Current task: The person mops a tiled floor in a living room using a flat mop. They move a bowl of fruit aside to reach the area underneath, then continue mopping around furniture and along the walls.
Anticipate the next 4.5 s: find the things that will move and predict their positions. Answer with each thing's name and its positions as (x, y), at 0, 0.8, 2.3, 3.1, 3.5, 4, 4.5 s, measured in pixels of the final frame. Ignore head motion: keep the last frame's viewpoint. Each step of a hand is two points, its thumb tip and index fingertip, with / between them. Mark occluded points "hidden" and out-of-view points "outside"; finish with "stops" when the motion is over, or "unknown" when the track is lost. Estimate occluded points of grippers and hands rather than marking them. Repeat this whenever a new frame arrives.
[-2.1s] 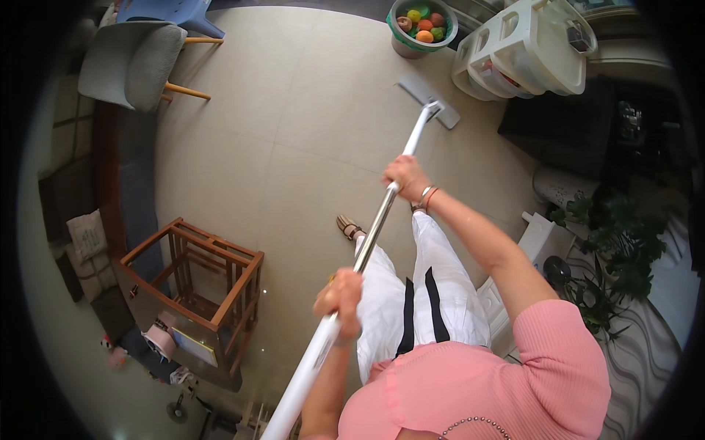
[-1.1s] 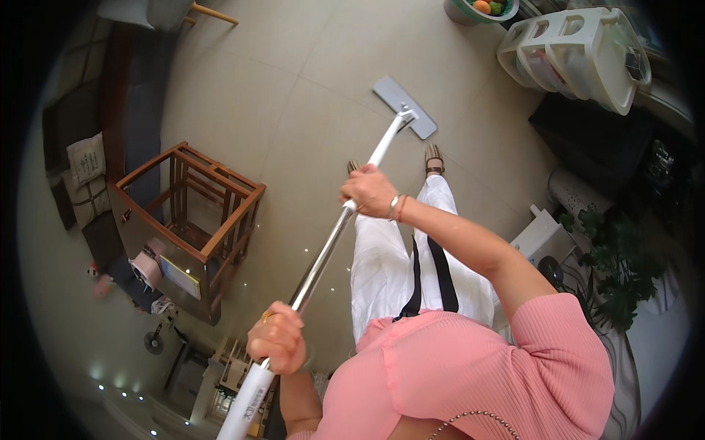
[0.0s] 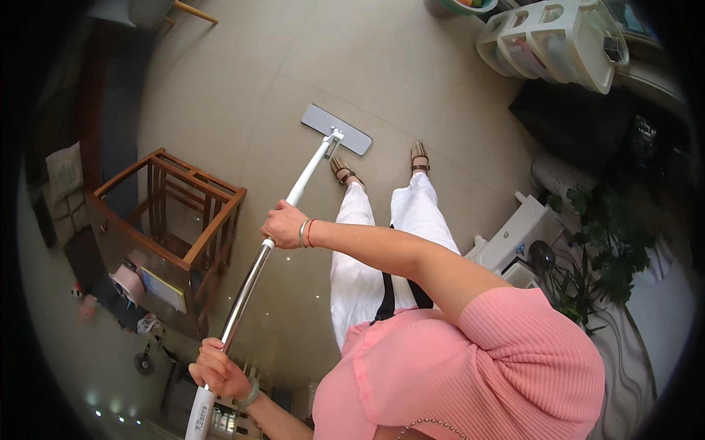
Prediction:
flat mop with white and steel handle: (267, 246) (471, 173) (494, 227) (390, 263) (363, 286) (507, 230) (519, 229)
left hand: (203, 362)/(216, 374) (440, 252)/(436, 267) (476, 312)/(472, 323) (333, 350)/(329, 358) (315, 387)/(318, 391) (492, 271)/(482, 285) (506, 254)/(501, 263)
right hand: (273, 239)/(277, 238) (451, 163)/(452, 163) (469, 210)/(472, 213) (377, 243)/(379, 245) (356, 272)/(360, 273) (484, 218)/(488, 219) (502, 217)/(504, 219)

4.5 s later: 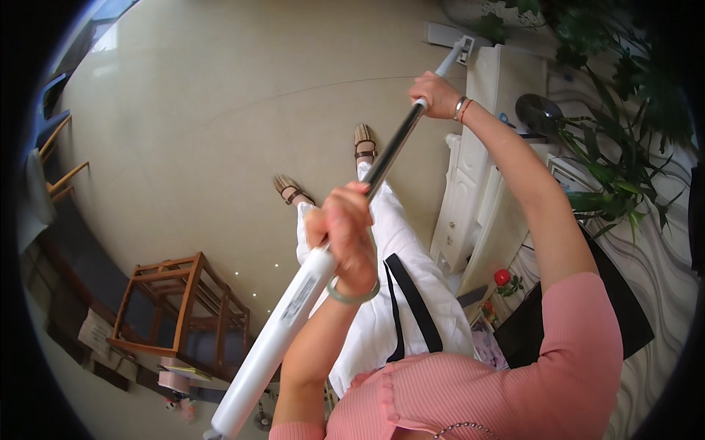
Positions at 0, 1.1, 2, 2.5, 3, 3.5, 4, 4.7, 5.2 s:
flat mop with white and steel handle: (419, 108) (231, 309) (312, 190) (358, 132) (403, 99) (357, 108) (283, 252) (402, 191) (320, 250)
left hand: (331, 209)/(344, 231) (188, 417)/(206, 421) (210, 318)/(236, 337) (228, 258)/(258, 282) (300, 203)/(314, 220) (216, 303)/(250, 321) (200, 409)/(227, 412) (325, 296)/(334, 310) (233, 373)/(238, 387)
right hand: (414, 104)/(419, 104) (250, 288)/(252, 287) (326, 182)/(333, 179) (366, 134)/(371, 134) (407, 105)/(413, 107) (352, 101)/(364, 106) (291, 230)/(299, 228) (402, 180)/(407, 183) (321, 216)/(329, 222)

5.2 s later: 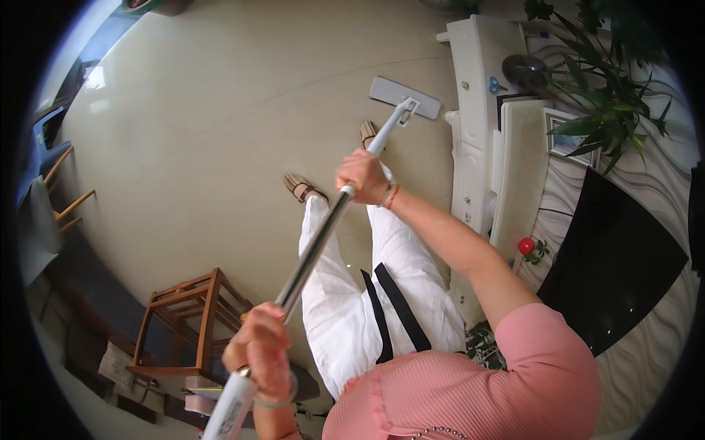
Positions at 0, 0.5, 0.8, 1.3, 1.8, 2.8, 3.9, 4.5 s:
flat mop with white and steel handle: (345, 196) (238, 309) (319, 259) (379, 168) (257, 353) (315, 168) (252, 301) (234, 330)
left hand: (257, 335)/(264, 359) outside outside (390, 317)/(371, 343) outside (321, 307)/(307, 331) (278, 432)/(278, 437) (258, 423)/(261, 431)
right hand: (339, 182)/(348, 186) (236, 274)/(251, 270) (308, 210)/(326, 206) (372, 146)/(375, 145) (260, 319)/(264, 317) (335, 132)/(334, 134) (278, 241)/(277, 245) (250, 275)/(251, 277)

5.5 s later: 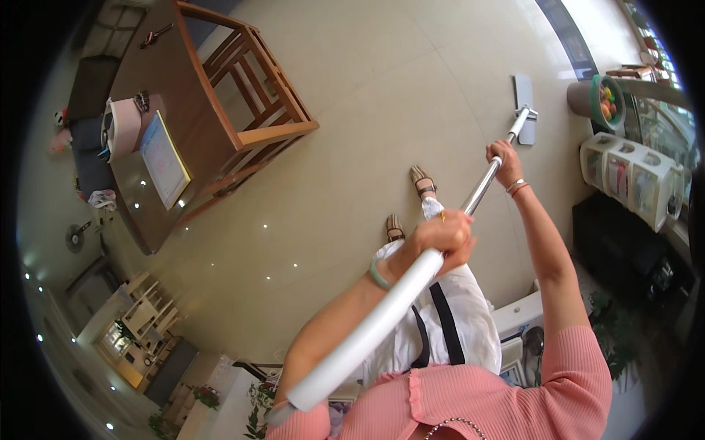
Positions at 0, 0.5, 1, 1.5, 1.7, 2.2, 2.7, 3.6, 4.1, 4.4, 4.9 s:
flat mop with white and steel handle: (495, 165) (366, 139) (321, 188) (329, 317) (329, 341) (327, 248) (325, 241) (331, 176) (317, 316) (314, 321) (381, 149)
left hand: (465, 242)/(443, 254) (285, 256)/(287, 275) (293, 307)/(303, 319) (302, 403)/(308, 406) (301, 421)/(307, 424) (300, 365)/(310, 368) (298, 350)/(306, 355) (303, 279)/(315, 291) (285, 403)/(291, 405) (274, 414)/(284, 417) (341, 242)/(347, 255)
right hand: (486, 150)/(492, 157) (380, 141)/(377, 140) (336, 177)/(335, 177) (341, 297)/(342, 295) (340, 328)/(341, 324) (345, 228)/(346, 227) (344, 223)/(341, 223) (353, 156)/(352, 157) (326, 300)/(328, 297) (327, 307)/(327, 304) (399, 133)/(398, 135)

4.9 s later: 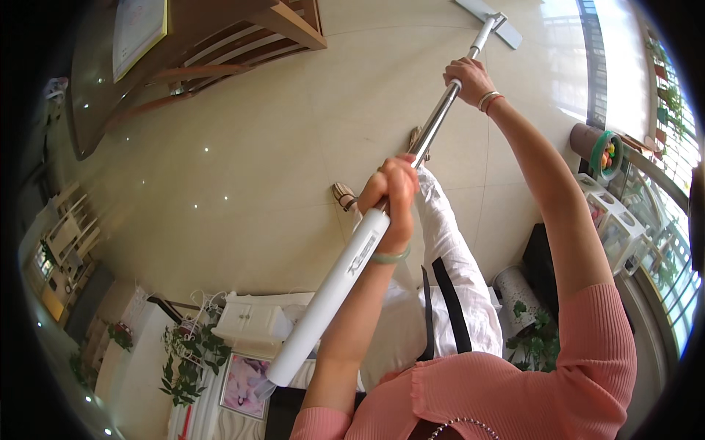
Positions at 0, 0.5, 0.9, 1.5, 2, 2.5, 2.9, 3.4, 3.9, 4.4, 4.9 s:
flat mop with white and steel handle: (454, 88) (324, 247) (247, 296) (462, 212) (250, 265) (194, 302) (303, 241) (227, 261) (205, 283) (343, 186) (164, 235)
left hand: (397, 177)/(396, 198) (244, 356)/(242, 358) (191, 411)/(198, 418) (415, 299)/(392, 313) (182, 352)/(183, 361) (165, 396)/(170, 402) (237, 341)/(231, 348) (171, 349)/(174, 357) (152, 384)/(160, 392) (271, 275)/(251, 285) (115, 314)/(119, 325)
right hand: (450, 85)/(447, 86) (330, 223)/(328, 223) (253, 275)/(260, 274) (459, 186)/(459, 188) (265, 238)/(264, 236) (206, 283)/(207, 281) (328, 207)/(324, 208) (248, 235)/(246, 236) (219, 264)/(221, 261) (375, 155)/(378, 157) (198, 202)/(196, 204)

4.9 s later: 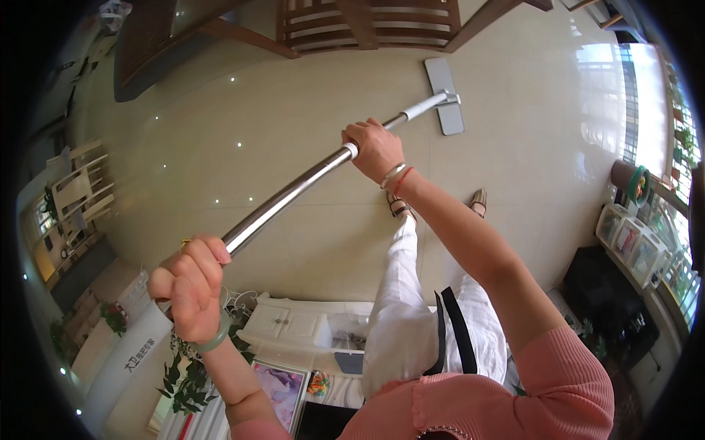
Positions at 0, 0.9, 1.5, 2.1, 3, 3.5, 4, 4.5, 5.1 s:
flat mop with white and steel handle: (347, 152) (342, 255) (429, 170) (186, 161) (178, 108) (186, 182) (278, 164) (193, 252) (365, 159)
left hand: (194, 275)/(189, 303) (227, 396)/(242, 409) (348, 272)/(311, 290) (103, 273)/(109, 286) (50, 181)/(57, 209) (56, 301)/(72, 315) (152, 250)/(158, 272) (122, 344)/(137, 356) (240, 240)/(243, 260)
right hand: (356, 143)/(353, 146) (343, 237)/(342, 237) (430, 162)/(428, 163) (219, 152)/(217, 155) (213, 95)/(215, 95) (224, 170)/(225, 173) (308, 159)/(308, 159) (215, 245)/(219, 242) (380, 153)/(381, 153)

